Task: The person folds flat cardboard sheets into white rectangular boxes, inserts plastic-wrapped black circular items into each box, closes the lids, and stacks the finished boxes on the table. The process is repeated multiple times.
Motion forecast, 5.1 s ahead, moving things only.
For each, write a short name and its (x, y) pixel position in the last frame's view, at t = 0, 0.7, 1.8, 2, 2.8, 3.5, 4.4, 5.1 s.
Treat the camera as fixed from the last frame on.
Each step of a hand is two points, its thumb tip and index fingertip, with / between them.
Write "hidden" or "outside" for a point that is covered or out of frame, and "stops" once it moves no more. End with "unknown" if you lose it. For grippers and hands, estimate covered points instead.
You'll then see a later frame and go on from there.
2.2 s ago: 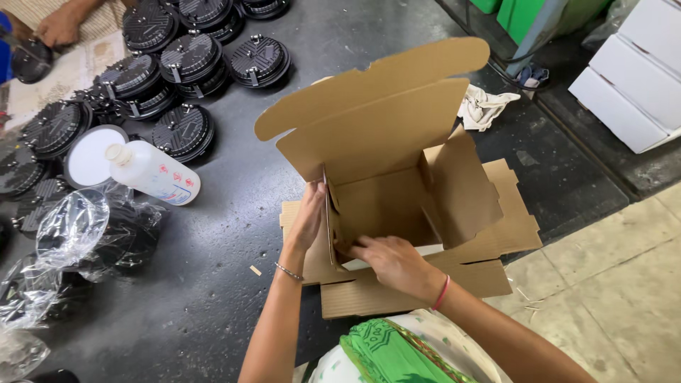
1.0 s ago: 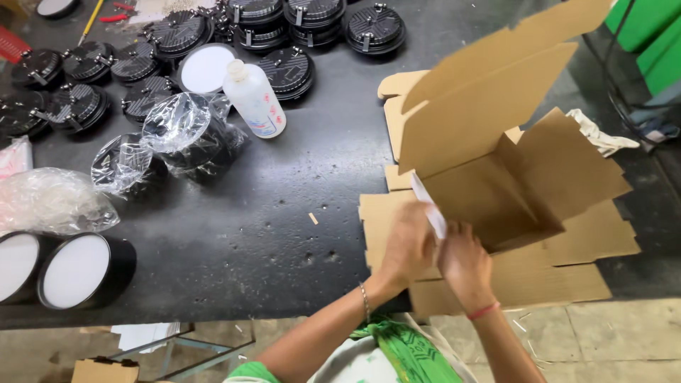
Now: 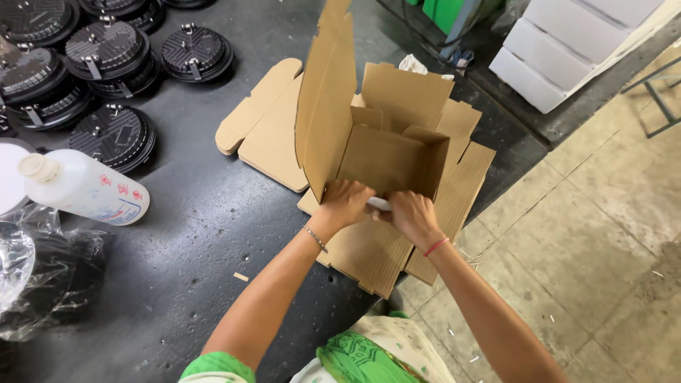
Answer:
white cardboard mailer box with brown interior: (383, 160) (380, 180) (366, 172) (364, 173) (366, 172) (358, 169) (354, 166) (369, 172)
left hand: (372, 210)/(367, 201) (371, 225)/(370, 212) (369, 212)/(353, 191) (372, 212)/(350, 192) (395, 218)/(376, 211) (383, 219)/(367, 213) (375, 239)/(371, 203) (364, 231)/(362, 230)
right hand: (373, 214)/(389, 207) (487, 218)/(458, 203) (415, 172)/(396, 164) (408, 171)/(390, 168) (404, 216)/(392, 194) (398, 210)/(388, 194) (404, 187)/(390, 189) (400, 201)/(392, 204)

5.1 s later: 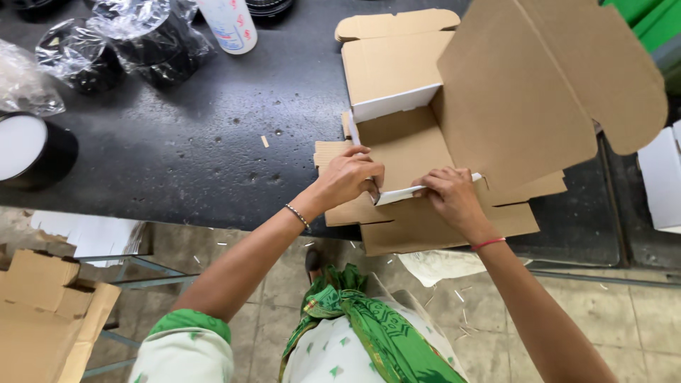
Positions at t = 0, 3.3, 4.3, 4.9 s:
white cardboard mailer box with brown interior: (417, 140) (431, 154) (431, 154) (435, 144)
plastic-wrapped black circular item: (78, 59) (78, 61) (420, 155) (417, 154)
left hand: (375, 187)/(373, 183) (101, 52)/(81, 40) (429, 153)/(428, 134) (449, 48)/(447, 23)
right hand: (426, 191)/(417, 188) (449, 229)/(459, 225) (511, 195)/(530, 194) (536, 124)/(552, 124)

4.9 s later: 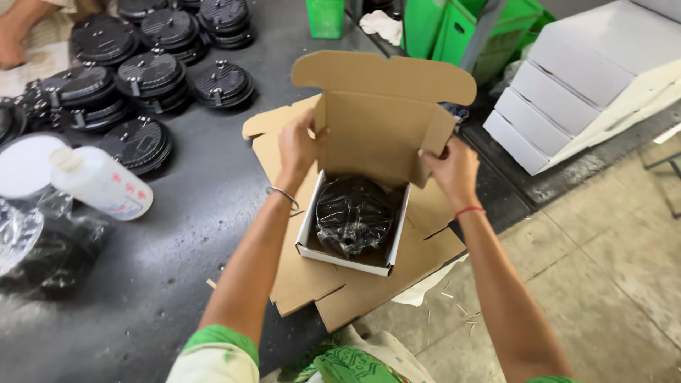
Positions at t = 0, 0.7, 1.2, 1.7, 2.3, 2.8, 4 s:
white cardboard mailer box with brown interior: (360, 197) (369, 231) (368, 230) (362, 227) (357, 238) (358, 231) (372, 160)
left hand: (331, 128)/(319, 113) (309, 213)/(321, 204) (310, 268)/(320, 211) (310, 268)/(317, 213) (309, 277)/(318, 219) (303, 268)/(312, 221) (333, 100)/(320, 113)
right hand: (422, 151)/(431, 145) (418, 238)/(413, 219) (384, 291)/(398, 231) (392, 227)/(395, 217) (357, 219)/(377, 192) (387, 295)/(409, 249) (437, 127)/(443, 135)

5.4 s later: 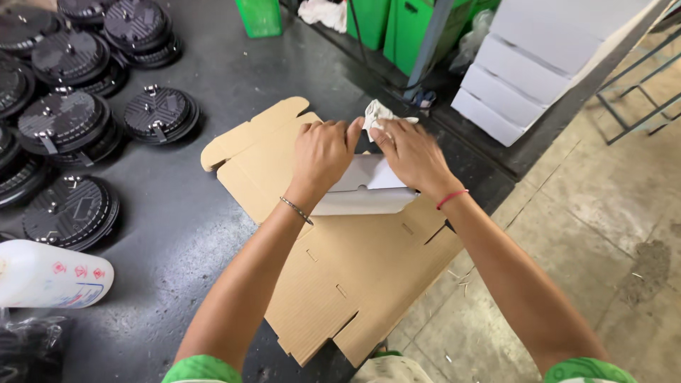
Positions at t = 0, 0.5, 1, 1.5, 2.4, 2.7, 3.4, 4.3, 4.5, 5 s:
white cardboard mailer box with brown interior: (360, 186) (364, 180) (364, 200) (358, 254) (373, 248) (385, 241) outside outside hidden hidden
left hand: (360, 123)/(344, 141) (360, 114)/(342, 137) (332, 137)/(332, 134) (315, 235)/(293, 214) (333, 266)/(312, 238) (360, 254)/(334, 225) outside outside/(487, 7) (477, 119)/(447, 92) (256, 338)/(230, 343)
right hand: (377, 136)/(381, 125) (410, 72)/(415, 48) (415, 136)/(408, 126) (445, 226)/(435, 213) (416, 261)/(418, 238) (437, 243)/(433, 224) outside (540, 171)/(522, 164) (489, 182)/(475, 177) (407, 200)/(413, 176)

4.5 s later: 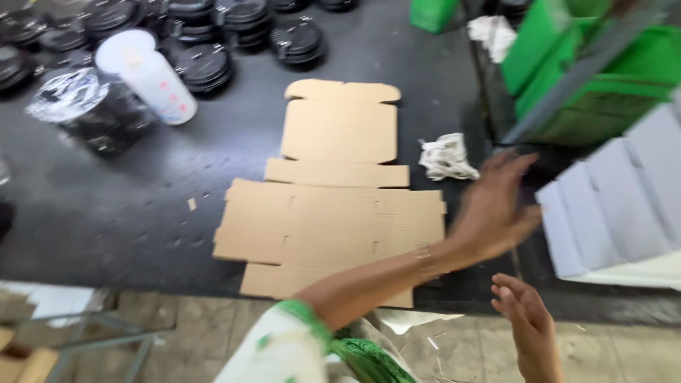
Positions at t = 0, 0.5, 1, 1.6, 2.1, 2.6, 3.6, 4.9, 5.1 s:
flat die-cut cardboard box sheet: (335, 189) (331, 187) (326, 178) (313, 185) (302, 184) (313, 186) (322, 199) (311, 196) (309, 199)
left hand: (530, 215)/(519, 167) (223, 226)/(211, 215) (210, 204)/(208, 191) (247, 226)/(248, 208) (263, 241)/(259, 209) (258, 171)/(262, 177) (279, 163)/(284, 158) (241, 282)/(236, 280) (240, 280)/(240, 274)
right hand: (505, 292)/(500, 278) (418, 241)/(446, 229) (454, 236)/(457, 233) (380, 256)/(392, 237) (273, 254)/(298, 223) (366, 185)/(361, 189) (361, 179)/(358, 193) (326, 308)/(343, 299) (333, 312)/(350, 297)

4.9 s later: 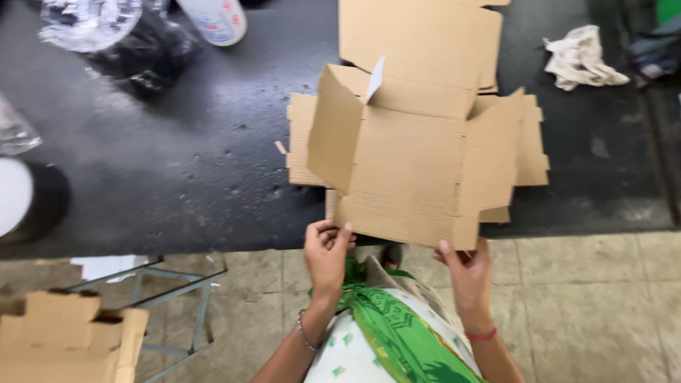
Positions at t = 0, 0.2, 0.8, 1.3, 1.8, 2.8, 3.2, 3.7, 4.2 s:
left hand: (347, 226)/(337, 224) (348, 224)/(340, 218) (348, 229)/(345, 210) (352, 230)/(354, 210) (346, 234)/(355, 215) (362, 243)/(358, 214) (359, 247)/(357, 217) (367, 226)/(361, 192) (297, 192)/(305, 184)
right hand: (445, 242)/(456, 231) (456, 245)/(469, 228) (433, 244)/(443, 236) (436, 241)/(448, 240) (437, 244)/(451, 233) (441, 242)/(459, 237) (431, 264)/(435, 240) (426, 258)/(436, 235) (428, 206)/(420, 201)

